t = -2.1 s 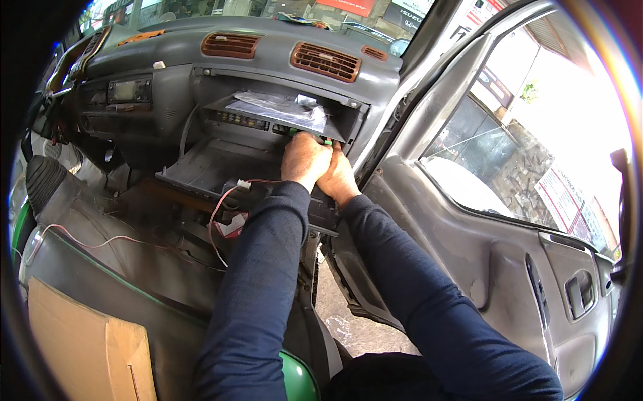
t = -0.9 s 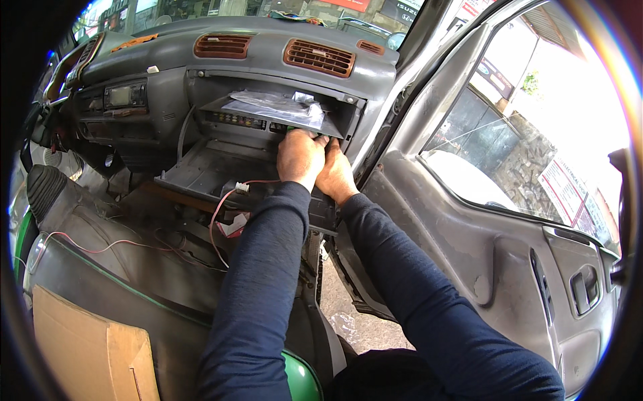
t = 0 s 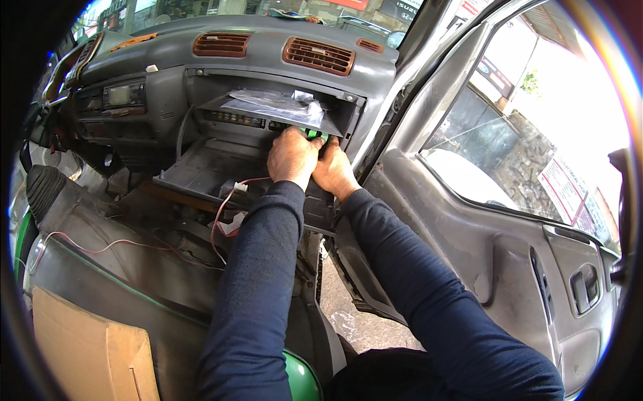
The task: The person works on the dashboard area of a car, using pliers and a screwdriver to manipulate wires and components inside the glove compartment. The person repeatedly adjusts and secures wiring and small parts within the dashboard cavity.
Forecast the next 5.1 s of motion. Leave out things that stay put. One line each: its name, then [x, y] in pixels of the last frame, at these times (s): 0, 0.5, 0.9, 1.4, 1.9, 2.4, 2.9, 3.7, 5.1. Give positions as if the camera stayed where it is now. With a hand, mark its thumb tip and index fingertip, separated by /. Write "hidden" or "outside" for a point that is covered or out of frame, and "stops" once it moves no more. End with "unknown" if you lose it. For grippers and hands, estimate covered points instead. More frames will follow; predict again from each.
yellow-handled long-nose pliers: hidden hidden hidden hidden hidden hidden [294, 249] [386, 227] [287, 158]
long red and white wire: [164, 250] [166, 248] [165, 248] [157, 247] [143, 241] [116, 242] [124, 235] [127, 241] [143, 245]
left hand: [321, 141]/[305, 142] [322, 141]/[304, 141] [324, 142]/[304, 142] [324, 139]/[297, 140] [307, 136]/[302, 135] [209, 119]/[211, 121] [168, 125]/[165, 129] [252, 151]/[246, 149] [285, 141]/[287, 153]
right hand: [305, 150]/[332, 140] [307, 147]/[325, 140] [307, 150]/[328, 142] [306, 148]/[327, 141] [317, 154]/[332, 133] [358, 197]/[360, 178] [310, 283]/[312, 275] [352, 277]/[323, 288] [296, 176]/[273, 155]

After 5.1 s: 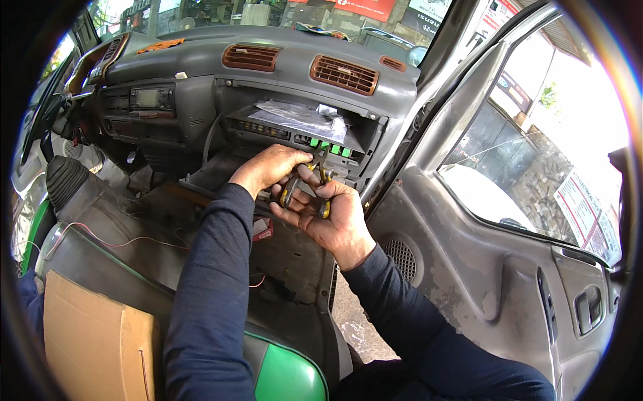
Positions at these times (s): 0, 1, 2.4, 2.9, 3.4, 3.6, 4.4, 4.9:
yellow-handled long-nose pliers: [313, 175] [301, 184] [306, 272] [289, 274] stops
screwdriver-style test light: hidden hidden hidden [289, 281] [370, 210] [346, 199] [348, 181] [346, 181]
small green relay: [325, 145] [315, 144] [293, 199] stops
long red and white wire: [166, 244] [157, 240] [123, 243] [147, 233] [152, 236] stops
left hand: [310, 155]/[311, 166] [303, 157]/[302, 168] [253, 89]/[244, 93] [257, 105]/[247, 112] [275, 144]/[281, 138] [273, 155]/[274, 149] [275, 151]/[273, 146] [280, 152]/[280, 147]
right hand: [319, 190]/[298, 168] [291, 203]/[281, 190] [316, 293]/[319, 282] [292, 289]/[299, 280] [367, 233]/[361, 226] [344, 185]/[345, 197] [343, 176]/[336, 174] [339, 167]/[337, 173]

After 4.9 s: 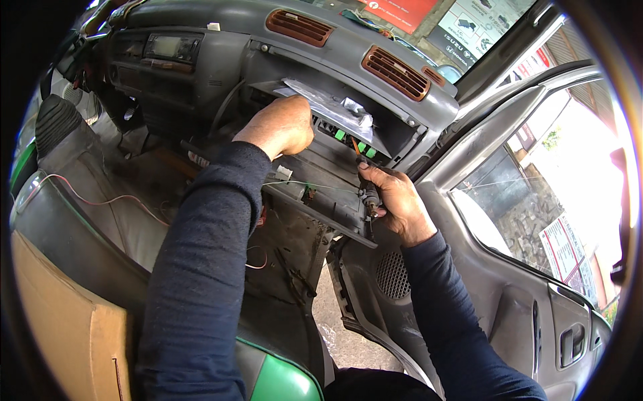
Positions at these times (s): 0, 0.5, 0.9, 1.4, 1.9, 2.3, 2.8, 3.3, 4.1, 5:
screwdriver-style test light: [367, 182] [368, 183] [371, 182] [367, 180] [367, 181] [367, 181] [366, 181] [366, 182] [361, 235] [271, 289]
long red and white wire: [143, 204] [145, 206] [144, 206] [144, 204] [143, 205] [144, 205] [143, 205] [143, 205] [127, 197] [130, 206]
left hand: [301, 136]/[301, 131] [333, 138]/[329, 134] [324, 137]/[326, 136] [334, 143]/[327, 133] [334, 148]/[329, 139] [336, 142]/[330, 134] [337, 142]/[330, 135] [337, 143]/[332, 134] [274, 93]/[277, 86] [245, 126]/[246, 128]
right hand: [364, 166]/[359, 172] [365, 164]/[361, 174] [368, 160]/[361, 167] [366, 157]/[360, 165] [365, 159]/[358, 164] [365, 158]/[358, 164] [365, 160]/[357, 163] [364, 159]/[356, 164] [356, 265]/[358, 246] [299, 298]/[305, 280]

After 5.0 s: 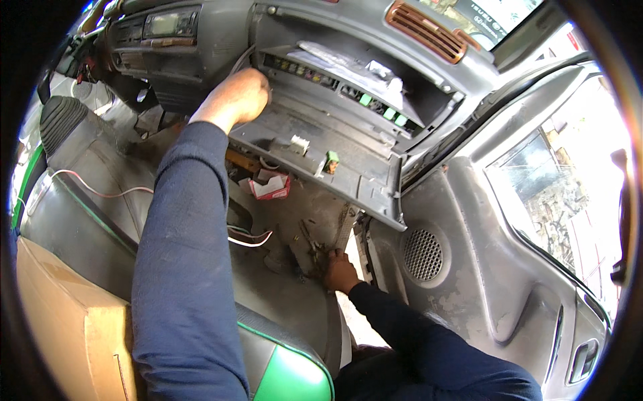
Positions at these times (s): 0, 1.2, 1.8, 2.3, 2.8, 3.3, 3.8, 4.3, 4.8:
yellow-handled long-nose pliers: [318, 253] [341, 155] [341, 134] [340, 128] [327, 130] [325, 213] [342, 212] [352, 272] [319, 253]
screwdriver-style test light: [294, 263] hidden hidden hidden hidden hidden hidden hidden [301, 249]
small green relay: [366, 99] [366, 99] [366, 99] [366, 100] [365, 102] [342, 112] [339, 137] [342, 142] [342, 142]
left hand: [260, 94]/[261, 96] [322, 123]/[311, 120] [348, 97]/[341, 115] [348, 106]/[347, 118] [341, 106]/[340, 121] [316, 105]/[306, 111] [280, 110]/[279, 110] [277, 105]/[287, 108] [281, 96]/[278, 91]
right hand: [323, 272]/[330, 253] [380, 133]/[341, 137] [374, 121]/[346, 118] [358, 119]/[357, 126] [339, 122]/[333, 120] [386, 225]/[360, 226] [391, 224]/[333, 215] [346, 281]/[347, 272] [300, 256]/[303, 250]

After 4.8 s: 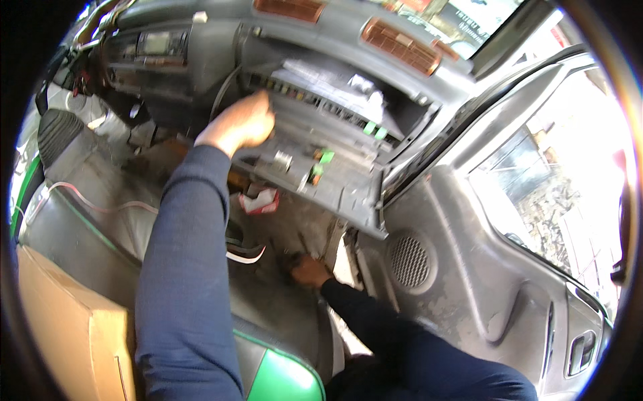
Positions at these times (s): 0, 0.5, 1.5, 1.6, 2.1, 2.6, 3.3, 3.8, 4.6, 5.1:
screwdriver-style test light: [291, 262] [342, 289] [383, 170] [382, 168] [374, 164] [374, 159] [374, 158] [373, 154] [370, 162] [369, 156]
left hand: [267, 114]/[264, 109] [305, 96]/[311, 92] [302, 102]/[294, 101] [300, 104]/[294, 101] [294, 113]/[293, 108] [297, 111]/[297, 107] [324, 101]/[323, 96] [323, 104]/[322, 100] [325, 118]/[323, 114] [327, 118]/[326, 114]
right hand: [290, 268]/[293, 262] [352, 306]/[342, 281] [371, 146]/[360, 158] [368, 142]/[358, 154] [361, 139]/[364, 150] [361, 133]/[363, 143] [363, 131]/[363, 141] [365, 148]/[363, 134] [360, 139]/[355, 142] [356, 129]/[354, 135]

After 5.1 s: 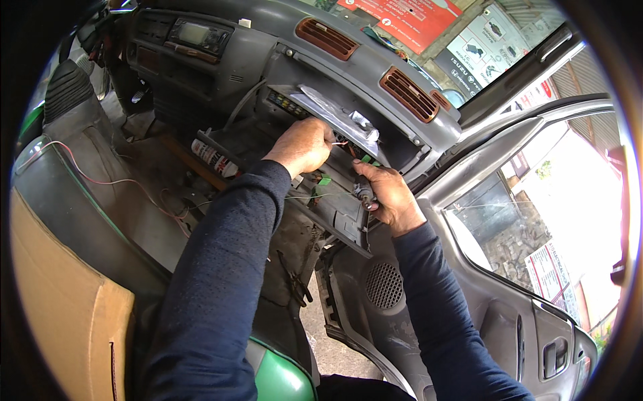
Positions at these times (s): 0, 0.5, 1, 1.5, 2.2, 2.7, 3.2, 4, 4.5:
screwdriver-style test light: [363, 184] [354, 192] [355, 190] [354, 189] [355, 193] [375, 200] [278, 269] [257, 294] [273, 291]
long red and white wire: [141, 185] [141, 185] [142, 186] [143, 187] [140, 186] [133, 181] [122, 184] [152, 174] [170, 180]
left hand: [331, 146]/[329, 142] [332, 153]/[331, 148] [327, 150]/[328, 148] [333, 153]/[331, 148] [332, 156]/[332, 153] [271, 117]/[270, 119] [248, 100]/[250, 100] [258, 151]/[256, 128] [257, 172]/[255, 141]
right hand: [356, 159]/[352, 164] [350, 168]/[347, 180] [350, 168]/[347, 178] [350, 167]/[345, 178] [350, 169]/[344, 177] [371, 184]/[362, 190] [282, 283]/[281, 269] [258, 301]/[258, 289] [273, 293]/[268, 280]

